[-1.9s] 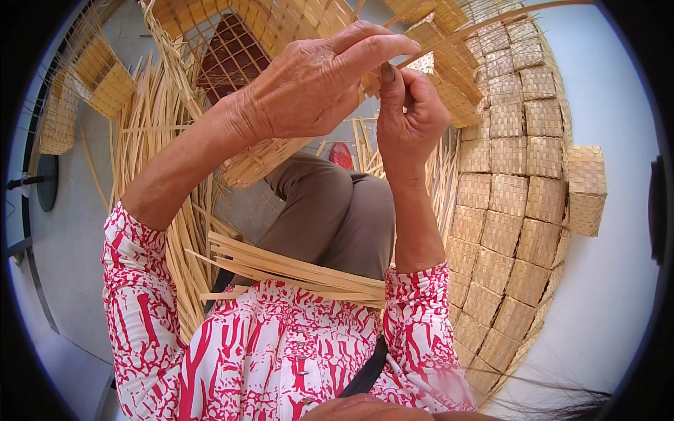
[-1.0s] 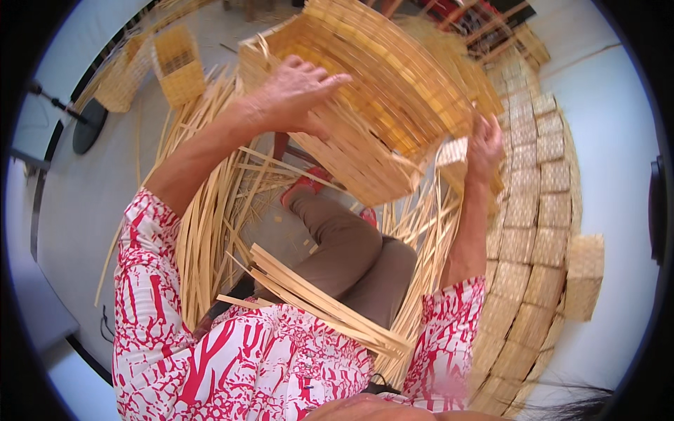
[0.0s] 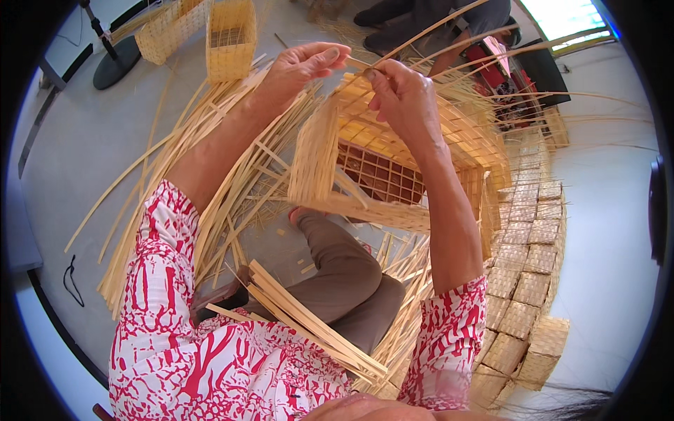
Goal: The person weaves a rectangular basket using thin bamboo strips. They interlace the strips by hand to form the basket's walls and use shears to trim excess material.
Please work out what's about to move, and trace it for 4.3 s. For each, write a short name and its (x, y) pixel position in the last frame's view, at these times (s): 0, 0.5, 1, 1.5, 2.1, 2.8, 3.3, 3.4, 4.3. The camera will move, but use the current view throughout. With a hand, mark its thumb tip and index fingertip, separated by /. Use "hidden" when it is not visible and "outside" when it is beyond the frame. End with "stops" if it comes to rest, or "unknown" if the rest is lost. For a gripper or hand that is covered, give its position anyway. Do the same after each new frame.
unfinished rectangular bamboo basket: (392, 156) (383, 183) (386, 182) (391, 184) (393, 187) (396, 185) (402, 188) (400, 192) (409, 146)
left hand: (335, 52)/(346, 53) (328, 94)/(362, 96) (347, 117)/(353, 95) (341, 100)/(345, 98) (350, 102)/(349, 100) (368, 108)/(362, 104) (361, 97)/(362, 96) (357, 99)/(363, 93) (373, 184)/(385, 131)
right hand: (370, 76)/(372, 79) (353, 117)/(356, 114) (350, 108)/(351, 105) (328, 125)/(364, 84) (331, 128)/(372, 91) (350, 135)/(383, 97) (346, 147)/(379, 106) (374, 209)/(380, 186) (461, 175)/(442, 162)

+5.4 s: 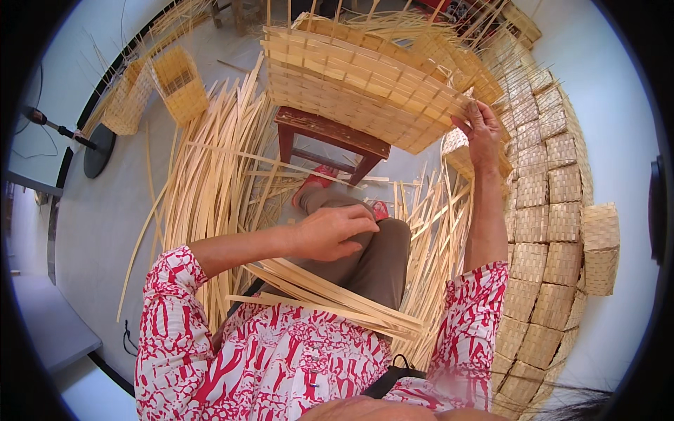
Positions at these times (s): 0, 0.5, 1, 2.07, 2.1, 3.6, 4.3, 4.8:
unfinished rectangular bamboo basket: (363, 84) hidden hidden (352, 119) (352, 119) (352, 119) (362, 98) (364, 99)
pair of flat bamboo strips: hidden hidden (341, 272) (348, 214) (352, 207) (488, 116) (534, 88) (533, 92)
left hand: (357, 249)/(376, 230) (299, 241)/(298, 235) (286, 242)/(287, 237) (280, 164)/(279, 165) (279, 153)/(280, 154) (261, 23)/(257, 8) outside (389, 18)/(396, 15)
right hand: (475, 105)/(467, 102) (421, 261)/(416, 258) (399, 297)/(398, 297) (428, 262)/(423, 264) (430, 259)/(425, 261) (471, 213)/(464, 214) (476, 114)/(470, 111) (468, 120)/(463, 118)

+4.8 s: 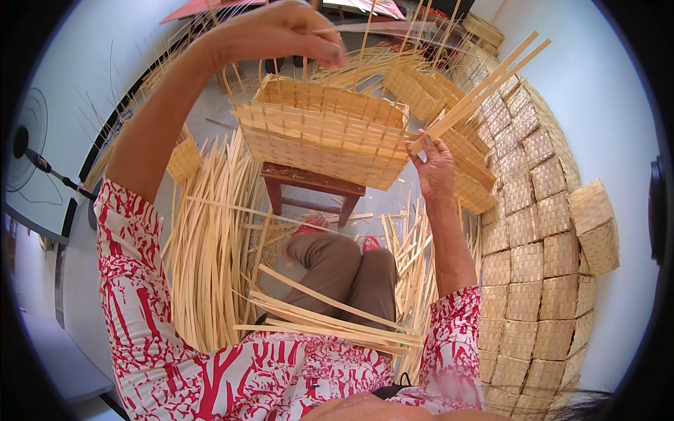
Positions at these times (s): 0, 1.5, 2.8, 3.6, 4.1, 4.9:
unfinished rectangular bamboo basket: (324, 132) (300, 133) (295, 137) (317, 130) stops
pair of flat bamboo strips: (482, 93) (527, 71) (331, 92) (329, 95) (322, 99) (325, 101)
left hand: (331, 61)/(339, 57) (367, 123)/(403, 116) outside (281, 77)/(282, 75) (283, 93)/(285, 91) (281, 90)/(282, 91)
right hand: (428, 135)/(423, 135) (435, 116)/(424, 112) (418, 109)/(418, 108) (431, 114)/(428, 113) (428, 118)/(424, 119) (427, 123)/(424, 120)

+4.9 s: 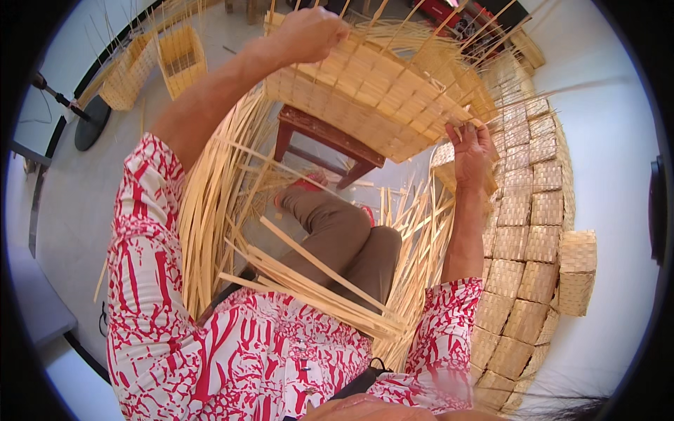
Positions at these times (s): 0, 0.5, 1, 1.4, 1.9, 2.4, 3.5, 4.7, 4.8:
pair of flat bamboo strips: hidden hidden hidden hidden hidden (333, 266) (325, 260) (361, 192) (363, 194)
left hand: (335, 36)/(335, 37) (341, 38)/(339, 39) (338, 39)/(334, 38) (329, 37)/(329, 35) (335, 51)/(343, 42) (288, 239)/(287, 233) (288, 243)/(289, 236) (357, 166)/(369, 156) (354, 164)/(368, 155)
right hand: (473, 124)/(471, 120) (476, 125)/(473, 118) (471, 121)/(469, 117) (464, 119)/(461, 117) (474, 136)/(473, 128) (370, 279)/(369, 275) (358, 287)/(363, 282) (383, 244)/(365, 247) (383, 243)/(364, 250)

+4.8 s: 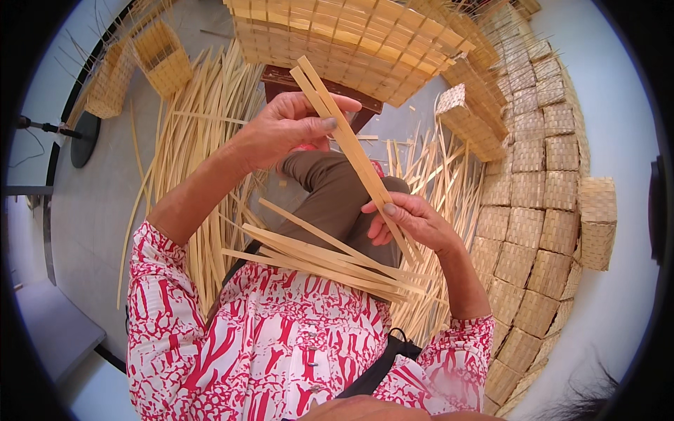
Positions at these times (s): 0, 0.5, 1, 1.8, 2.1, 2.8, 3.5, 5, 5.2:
unfinished rectangular bamboo basket: (342, 45) (342, 45) (342, 45) (342, 45) (342, 45) (339, 30) (347, 31) (298, 25) (286, 25)
pair of flat bamboo strips: (355, 153) (360, 150) (358, 127) (360, 105) (518, 102) (495, 55) (495, 52) outside outside
left hand: (337, 120)/(353, 108) (332, 105)/(341, 93) (330, 93)/(336, 83) (337, 77)/(344, 66) outside outside outside (411, 89)/(442, 77) (408, 88)/(436, 78)
right hand: (386, 204)/(367, 213) (387, 194)/(369, 203) (396, 181)/(379, 181) (402, 163)/(387, 164) (499, 109)/(491, 95) (477, 58)/(470, 49) (473, 57)/(465, 47) (425, 2)/(422, 7) outside

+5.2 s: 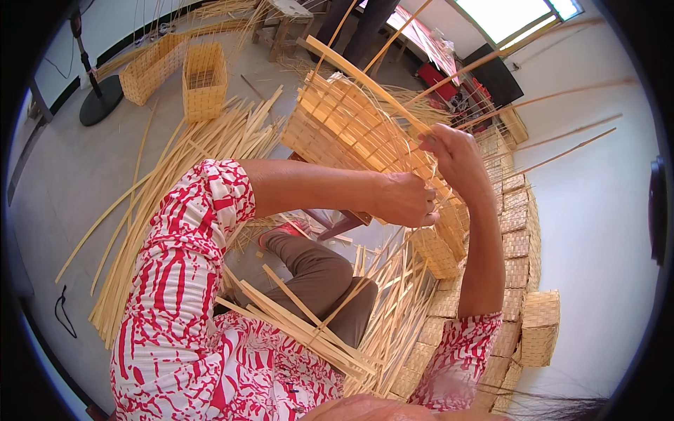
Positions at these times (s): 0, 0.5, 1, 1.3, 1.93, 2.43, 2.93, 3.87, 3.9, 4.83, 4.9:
unfinished rectangular bamboo basket: (353, 137) (350, 133) (367, 152) (404, 172) (382, 161) (382, 164) (389, 168) (381, 164) stops
pair of flat bamboo strips: (374, 87) (375, 104) (372, 99) (372, 99) (405, 127) (399, 120) (405, 125) (412, 120) (410, 118) (403, 126) (401, 126)
left hand: (410, 213)/(431, 210) (413, 216)/(424, 211) (449, 164)/(480, 159) outside (365, 18)/(348, 12) (444, 20)/(434, 17) outside (376, 71)/(385, 68) (374, 68)/(387, 66) (363, 89)/(383, 79) (363, 89)/(385, 80)
right hand: (433, 137)/(428, 140) (425, 152)/(421, 150) (521, 164)/(514, 143) (513, 227)/(512, 220) (470, 188)/(466, 185) (469, 191)/(465, 187) (469, 192)/(465, 189) (470, 194)/(467, 190) (470, 194)/(467, 190) (470, 202)/(468, 199) (468, 201)/(467, 199)

